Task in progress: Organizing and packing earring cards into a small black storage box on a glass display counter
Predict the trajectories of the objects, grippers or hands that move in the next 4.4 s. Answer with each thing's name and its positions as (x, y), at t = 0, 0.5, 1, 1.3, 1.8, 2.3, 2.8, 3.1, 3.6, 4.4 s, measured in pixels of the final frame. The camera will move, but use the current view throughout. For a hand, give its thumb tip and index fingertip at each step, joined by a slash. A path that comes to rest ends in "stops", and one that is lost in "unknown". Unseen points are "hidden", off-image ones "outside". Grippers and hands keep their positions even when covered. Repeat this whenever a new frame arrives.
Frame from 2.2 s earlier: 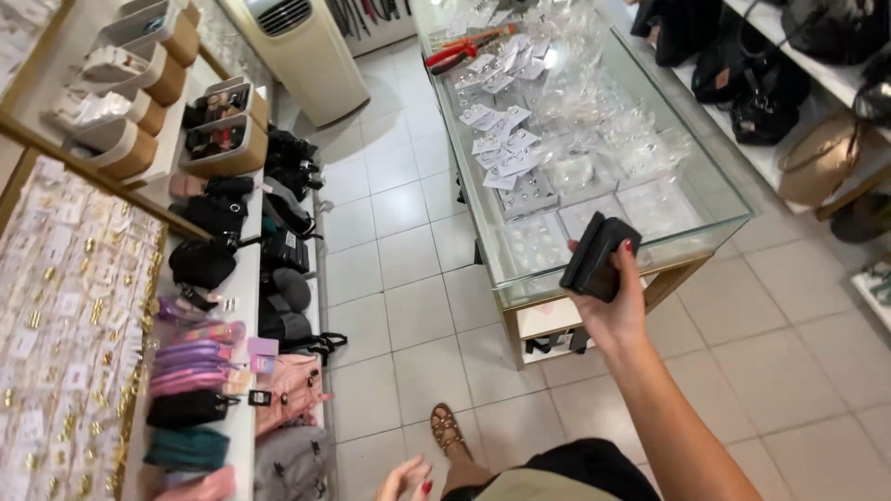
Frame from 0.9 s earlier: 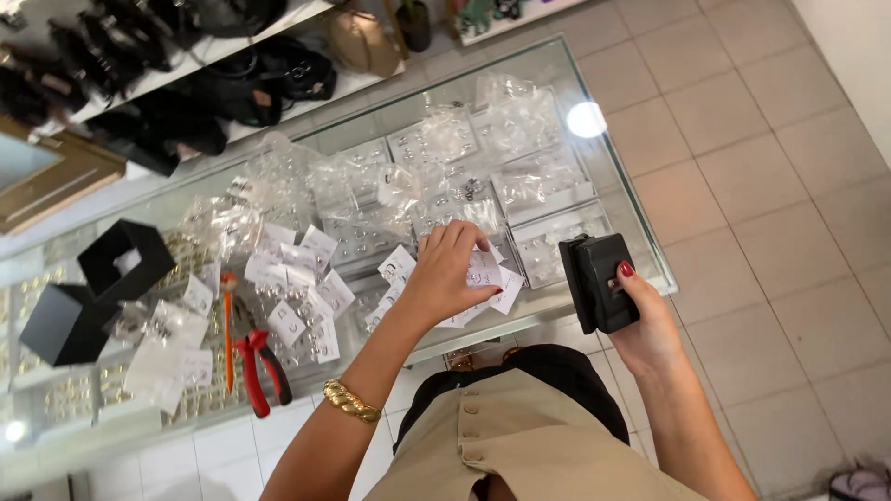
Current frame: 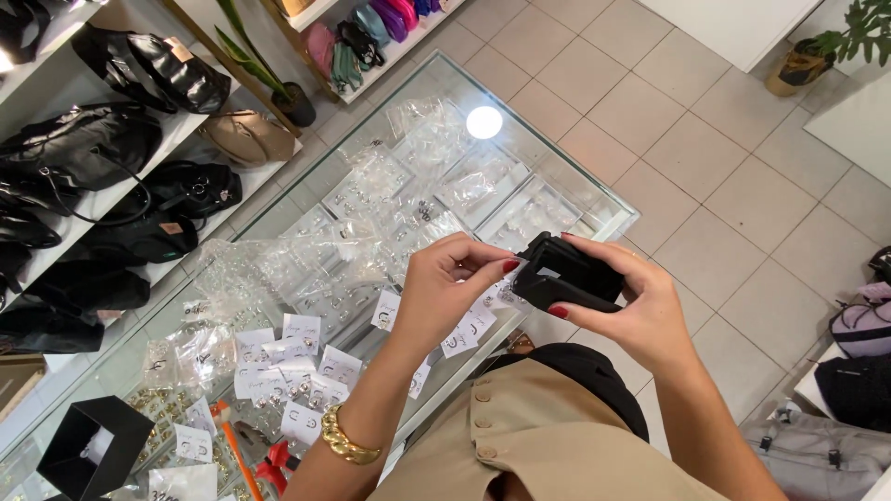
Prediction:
black hole punch: (568, 276) (610, 234) (605, 256) (598, 262) (563, 267) (567, 281) (642, 253) (624, 258) (577, 269) (562, 270)
white earring card: (501, 289) (520, 244) (527, 227) (527, 227) (527, 227) (527, 227) (527, 227) hidden hidden hidden
white earring card: hidden (497, 287) (497, 287) (501, 286) (495, 271) (501, 273) (506, 255) (515, 239) stops
left hand: (509, 263)/(510, 251) (516, 223)/(516, 215) (496, 307)/(500, 260) (501, 273)/(502, 266) (507, 248)/(511, 242) (520, 250)/(526, 243) (496, 237)/(500, 232) (486, 255)/(488, 228) (470, 292)/(479, 264) (492, 259)/(493, 239)
right hand: (548, 313)/(564, 239) (600, 240)/(622, 201) (598, 254)/(618, 225) (588, 270)/(609, 228) (542, 295)/(564, 236) (548, 293)/(570, 252) (646, 243)/(654, 229) (627, 249)/(637, 232) (572, 277)/(589, 239) (542, 301)/(566, 235)

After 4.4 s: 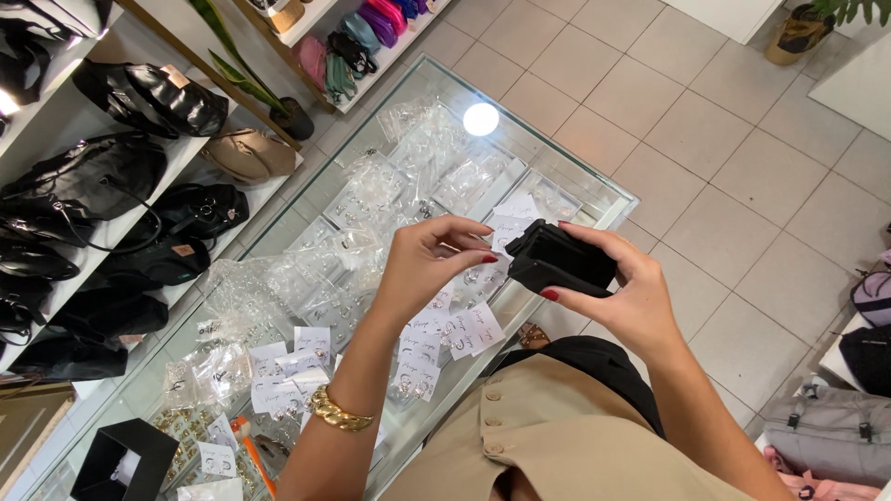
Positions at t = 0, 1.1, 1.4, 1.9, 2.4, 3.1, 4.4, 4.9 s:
black hole punch: (561, 262) (600, 247) (591, 254) (559, 271) (538, 286) (593, 245) (538, 276) (543, 266)
white earring card: hidden (460, 333) (458, 332) (439, 293) (469, 295) (488, 265) hidden hidden
white earring card: (480, 327) (480, 327) (480, 327) (480, 327) (480, 327) (480, 327) (477, 290) (485, 287)
left hand: (490, 257)/(489, 236) (490, 250)/(483, 235) (457, 319)/(462, 308) (461, 292)/(466, 285) (473, 283)/(476, 276) (482, 283)/(468, 255) (470, 282)/(470, 271) (479, 277)/(478, 268)
right hand: (543, 294)/(562, 226) (597, 247)/(616, 210) (591, 255)/(606, 217) (549, 306)/(563, 231) (525, 319)/(530, 252) (591, 246)/(608, 209) (526, 308)/(537, 238) (536, 298)/(550, 229)

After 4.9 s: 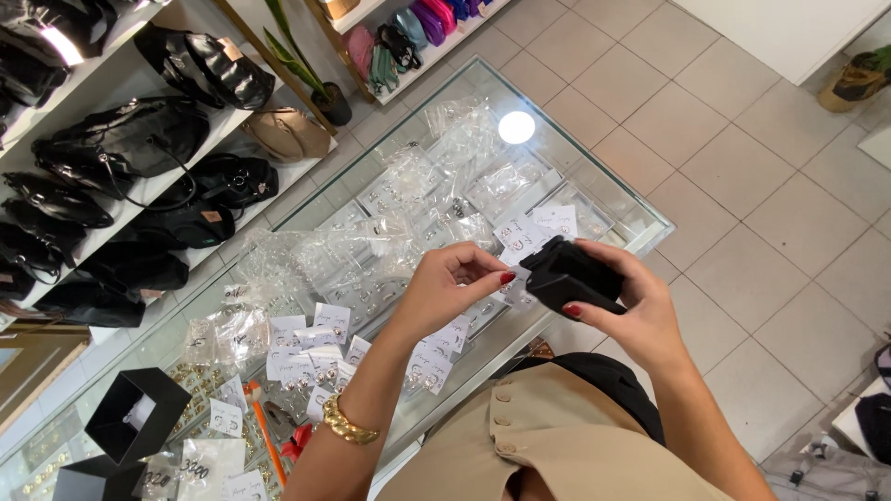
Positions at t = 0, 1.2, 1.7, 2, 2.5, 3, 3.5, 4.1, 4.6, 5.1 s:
black hole punch: (572, 277) (565, 264) (591, 250) (567, 264) (540, 279) (611, 236) (585, 247) (529, 283) (525, 295) (589, 249)
white earring card: (514, 289) (503, 259) (503, 259) hidden hidden hidden hidden hidden hidden hidden
white earring card: hidden (446, 285) (438, 287) (476, 286) (477, 292) (509, 275) (510, 274) hidden hidden hidden
white earring card: hidden hidden hidden hidden hidden hidden (446, 324) (443, 324) (470, 310) (501, 290)
left hand: (508, 279)/(508, 270) (444, 303)/(438, 273) (430, 277)/(434, 271) (466, 273)/(465, 261) (480, 267)/(457, 250) (497, 256)/(475, 239) (424, 340)/(426, 325) (442, 297)/(447, 290) (474, 289)/(469, 282) (491, 278)/(488, 266)
right hand: (561, 308)/(584, 242) (562, 279)/(575, 225) (591, 254)/(597, 215) (558, 297)/(574, 224) (527, 317)/(539, 244) (611, 233)/(614, 208) (593, 236)/(584, 231) (526, 318)/(531, 249) (515, 327)/(525, 262) (584, 252)/(609, 217)

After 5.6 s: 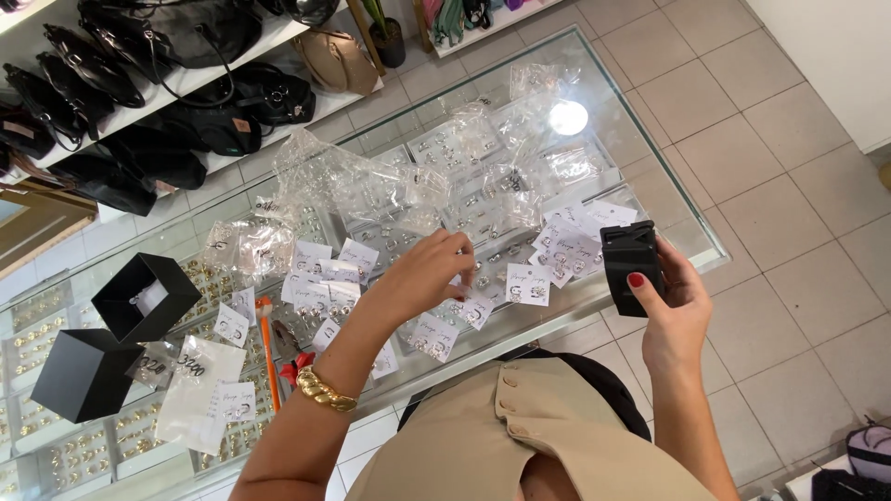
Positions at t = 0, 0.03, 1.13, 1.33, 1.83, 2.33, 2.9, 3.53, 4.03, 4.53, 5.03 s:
black hole punch: (632, 269) (630, 268) (596, 283) (613, 273) (654, 247) (562, 287) (510, 335) (595, 297) (558, 301) (491, 331) (514, 314)
white earring card: (461, 283) (460, 281) (536, 274) (545, 275) (512, 299) (512, 299) hidden hidden hidden hidden hidden
white earring card: hidden hidden hidden hidden (443, 280) (445, 295) (437, 328) (478, 276) (477, 279) hidden hidden
white earring card: hidden hidden hidden hidden (435, 334) (435, 334) (435, 334) (435, 334) (446, 322) (431, 329) (451, 320)
left hand: (460, 299)/(461, 288) (462, 297)/(462, 289) (554, 260)/(551, 252) (546, 258)/(543, 251) (449, 263)/(447, 251) (444, 281)/(441, 270) (457, 306)/(459, 297) (471, 274)/(467, 248) (423, 323)/(425, 318) (437, 316)/(439, 309) (450, 304)/(446, 306)
right hand: (628, 273)/(658, 239) (628, 274)/(657, 238) (586, 292)/(613, 248) (600, 289)/(628, 232) (656, 249)/(671, 212) (541, 312)/(577, 251) (490, 351)/(529, 306) (589, 301)/(627, 271) (540, 309)/(581, 268) (471, 364)/(493, 295) (502, 339)/(527, 284)

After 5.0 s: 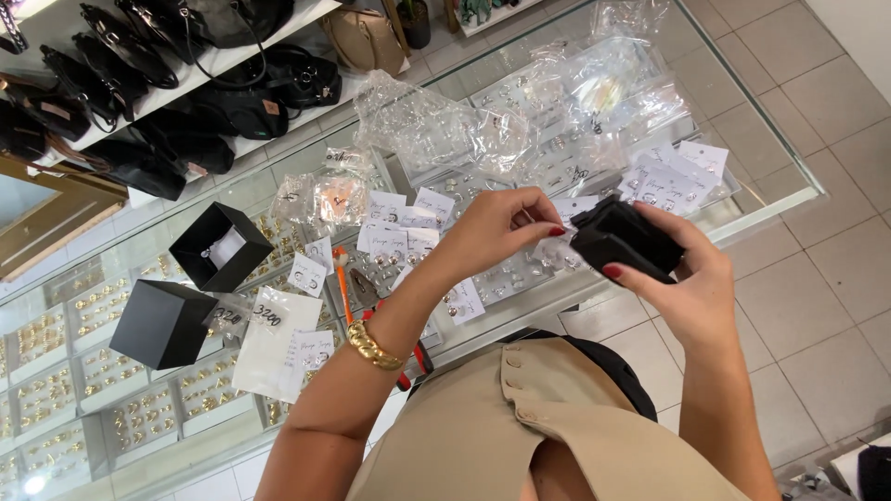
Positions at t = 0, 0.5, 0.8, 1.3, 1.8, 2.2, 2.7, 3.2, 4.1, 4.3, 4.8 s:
black hole punch: (625, 242) (704, 235) (671, 232) (564, 254) (562, 249) (564, 260) (617, 228) (566, 243) (536, 243) (532, 248) (572, 233)
white earring card: (557, 250) (559, 224) (559, 224) hidden hidden hidden hidden hidden hidden hidden hidden
white earring card: hidden (464, 298) (460, 296) (490, 261) (501, 257) (503, 257) (506, 243) (509, 247) hidden hidden hidden
white earring card: hidden hidden hidden hidden hidden hidden hidden (456, 252) (464, 256) (463, 257) (500, 246)
left hand: (561, 230)/(555, 233) (491, 258)/(493, 254) (468, 287)/(465, 290) (503, 240)/(507, 229) (516, 231)/(512, 217) (523, 227)/(518, 214) (501, 225)/(505, 210) (432, 259)/(431, 257) (468, 238)/(466, 219) (477, 234)/(457, 218) (500, 227)/(476, 215)
right hand: (612, 268)/(639, 210) (698, 238)/(736, 203) (663, 240)/(698, 199) (546, 289)/(569, 217) (542, 284)/(567, 218) (546, 273)/(574, 227) (614, 227)/(638, 196) (553, 259)/(577, 207) (519, 281)/(538, 209) (513, 286)/(534, 215) (555, 260)/(587, 199)

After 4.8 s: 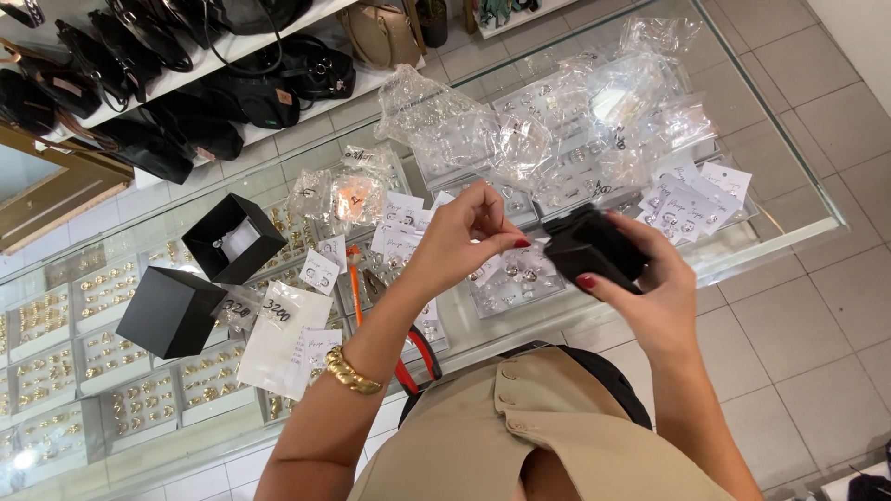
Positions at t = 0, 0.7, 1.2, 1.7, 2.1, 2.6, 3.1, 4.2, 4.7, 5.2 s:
black hole punch: (594, 250) (635, 244) (558, 255) (558, 255) (594, 245) (600, 254) (560, 334) (569, 271) (652, 227) (629, 228)
white earring card: hidden (476, 265) (493, 254) (498, 253) (482, 251) stops
white earring card: hidden (421, 300) (421, 300) (421, 300) (421, 300) (420, 292) (498, 286) (497, 281) (519, 240) (512, 272)
left hand: (522, 240)/(500, 227) (469, 251)/(467, 246) (500, 238)/(502, 233) (503, 241)/(507, 237) (460, 265)/(469, 236) (424, 291)/(423, 294) (465, 298)/(467, 310) (503, 263)/(510, 255) (494, 228)/(494, 229) (416, 256)/(417, 232)
right hand: (575, 277)/(612, 218) (621, 253)/(661, 214) (534, 284)/(561, 220) (542, 279)/(566, 226) (574, 264)/(612, 213) (616, 269)/(609, 218) (599, 360)/(528, 274) (549, 306)/(572, 234) (652, 233)/(681, 195) (629, 234)/(658, 195)

